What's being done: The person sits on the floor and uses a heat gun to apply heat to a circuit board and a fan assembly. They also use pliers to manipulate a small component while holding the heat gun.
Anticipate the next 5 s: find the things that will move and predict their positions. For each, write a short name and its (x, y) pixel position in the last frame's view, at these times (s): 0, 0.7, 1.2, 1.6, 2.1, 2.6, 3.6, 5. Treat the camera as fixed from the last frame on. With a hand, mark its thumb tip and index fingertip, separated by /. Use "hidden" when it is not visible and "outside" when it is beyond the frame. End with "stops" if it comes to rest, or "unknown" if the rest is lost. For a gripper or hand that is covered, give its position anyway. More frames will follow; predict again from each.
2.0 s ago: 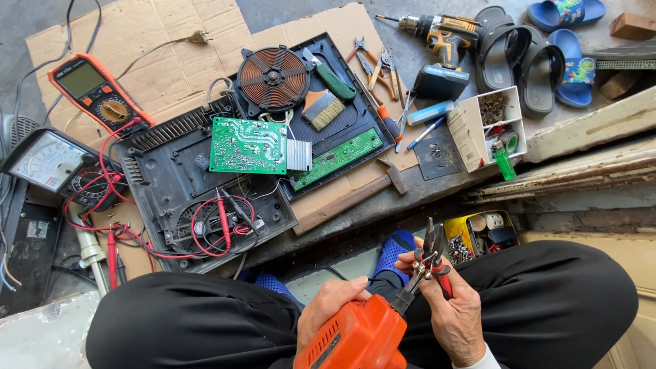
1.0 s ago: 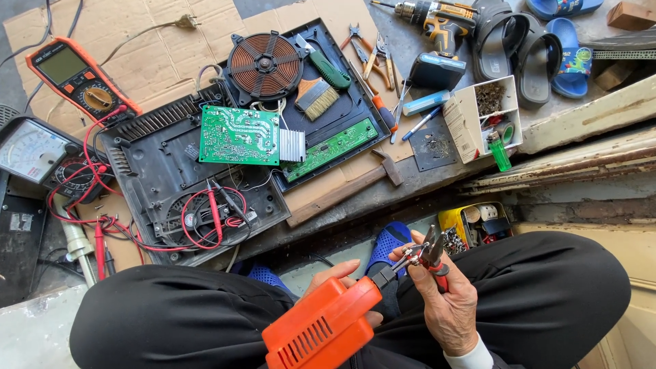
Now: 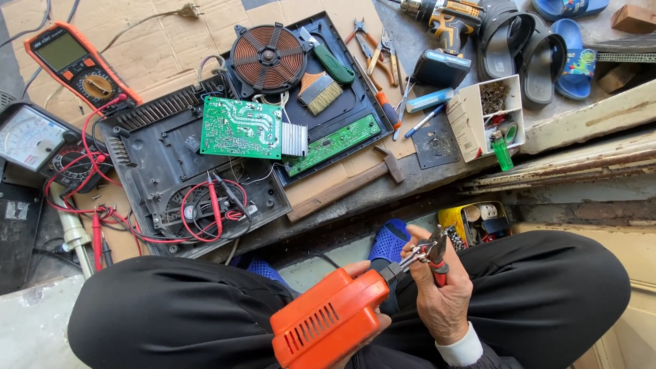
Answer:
orange soldering gun: (332, 313) (347, 338) (345, 340) (342, 342) (346, 350) (340, 347) (337, 343) (339, 348)
red and black handled pliers: (438, 257) (445, 269) (444, 271) (443, 271) (438, 268) (436, 260) (428, 263) (431, 269)
left hand: (383, 319)/(361, 268) (403, 342)/(377, 285) (401, 336)/(377, 285) (397, 336)/(376, 284) (354, 318)/(372, 287) (362, 312)/(368, 285) (393, 322)/(365, 280) (382, 322)/(368, 286)
right hand: (416, 258)/(412, 229) (416, 261)/(412, 266) (415, 262)/(409, 265) (413, 262)/(411, 268) (413, 260)/(398, 247) (409, 255)/(404, 232) (402, 258)/(399, 236) (403, 260)/(403, 268)

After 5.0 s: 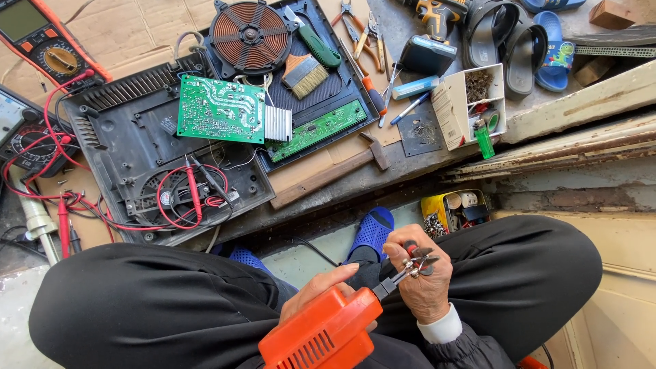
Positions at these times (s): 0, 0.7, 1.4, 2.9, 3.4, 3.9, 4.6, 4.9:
orange soldering gun: (324, 331) (328, 333) (326, 332) (319, 319) (320, 299) (314, 290) (307, 277) (307, 277)
red and black handled pliers: (416, 252) (422, 256) (420, 256) (409, 225) (388, 225) (378, 225) (366, 226) (365, 226)
left hand: (368, 304)/(354, 269) (347, 305)/(357, 272) (371, 317)/(357, 272) (328, 286)/(332, 258) (330, 271)/(326, 244) (332, 259)/(313, 235) (334, 247)/(309, 227) (334, 248)/(312, 230)
right hand: (388, 243)/(388, 251) (392, 245)/(393, 254) (389, 245)/(391, 256) (382, 221)/(369, 235) (370, 224)/(359, 252) (358, 224)/(352, 249) (347, 224)/(344, 250) (347, 225)/(344, 251)

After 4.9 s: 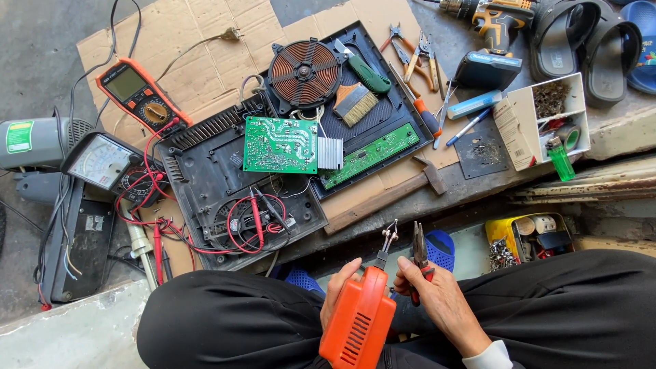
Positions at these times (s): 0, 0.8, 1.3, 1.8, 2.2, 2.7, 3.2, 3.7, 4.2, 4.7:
orange soldering gun: (360, 316) (357, 315) (336, 271) (305, 217) (455, 89) (528, 186) outside outside (637, 265) (585, 229)
red and black handled pliers: (420, 260) (418, 260) (519, 223) (651, 311) (594, 317) hidden hidden hidden hidden hidden
left hand: (386, 286)/(364, 267) (382, 285)/(358, 261) (354, 268)/(337, 248) (335, 218)/(337, 222) (551, 81)/(478, 34) (646, 193)/(595, 152) outside/(586, 261) (251, 256)/(204, 178) (253, 246)/(231, 181) (230, 228)/(219, 189)
right hand: (400, 259)/(398, 285) (397, 259)/(395, 284) (487, 223)/(474, 241) (643, 316)/(611, 330) (587, 319)/(596, 311) (647, 304)/(650, 281) outside (588, 264)/(568, 284) (564, 258)/(557, 259) (533, 222)/(531, 214)

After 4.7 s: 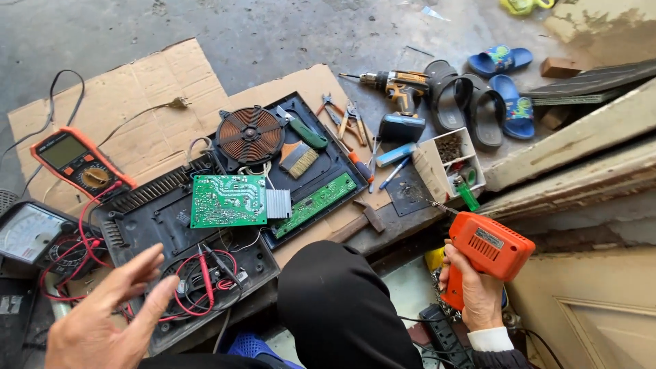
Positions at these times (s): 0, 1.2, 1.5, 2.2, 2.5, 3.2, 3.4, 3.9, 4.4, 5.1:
orange soldering gun: (486, 247) (482, 251) (483, 254) (498, 276) (494, 278) (492, 279) (495, 276) (463, 220) (453, 213) (450, 211)
left hand: (171, 283)/(160, 245) (182, 308)/(172, 266) (180, 314)/(170, 267) (180, 312)/(173, 270) (178, 312)/(173, 270) (178, 314)/(172, 274) (177, 314)/(171, 271) (182, 308)/(170, 272) (196, 301)/(186, 264) (197, 301)/(186, 264)
right hand: (449, 246)/(448, 240) (447, 256)/(439, 250) (448, 259)/(440, 254) (445, 276)/(486, 238) (443, 277)/(471, 244) (441, 278)/(460, 255) (441, 275)/(457, 250) (431, 224)/(438, 220) (425, 219)/(430, 221) (422, 216)/(426, 216)

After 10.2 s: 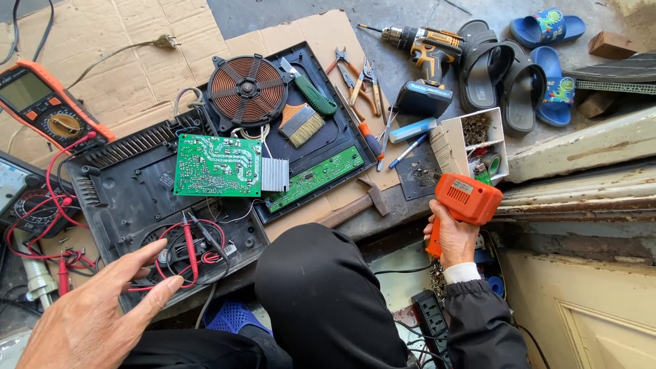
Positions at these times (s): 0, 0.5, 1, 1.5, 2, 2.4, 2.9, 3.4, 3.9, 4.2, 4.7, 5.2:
orange soldering gun: (466, 200) (470, 201) (466, 200) (465, 208) (464, 200) (471, 202) (470, 201) (477, 209) (478, 210) (475, 209) stops
right hand: (434, 202)/(439, 203) (436, 202)/(441, 204) (434, 203)/(438, 203) (434, 211)/(436, 210) (432, 203)/(437, 204) (438, 204)/(441, 207) (437, 203)/(441, 204) (443, 209)/(448, 213) (444, 209)/(448, 211) (442, 210)/(447, 214) (434, 207)/(437, 211) (438, 208)/(442, 209)

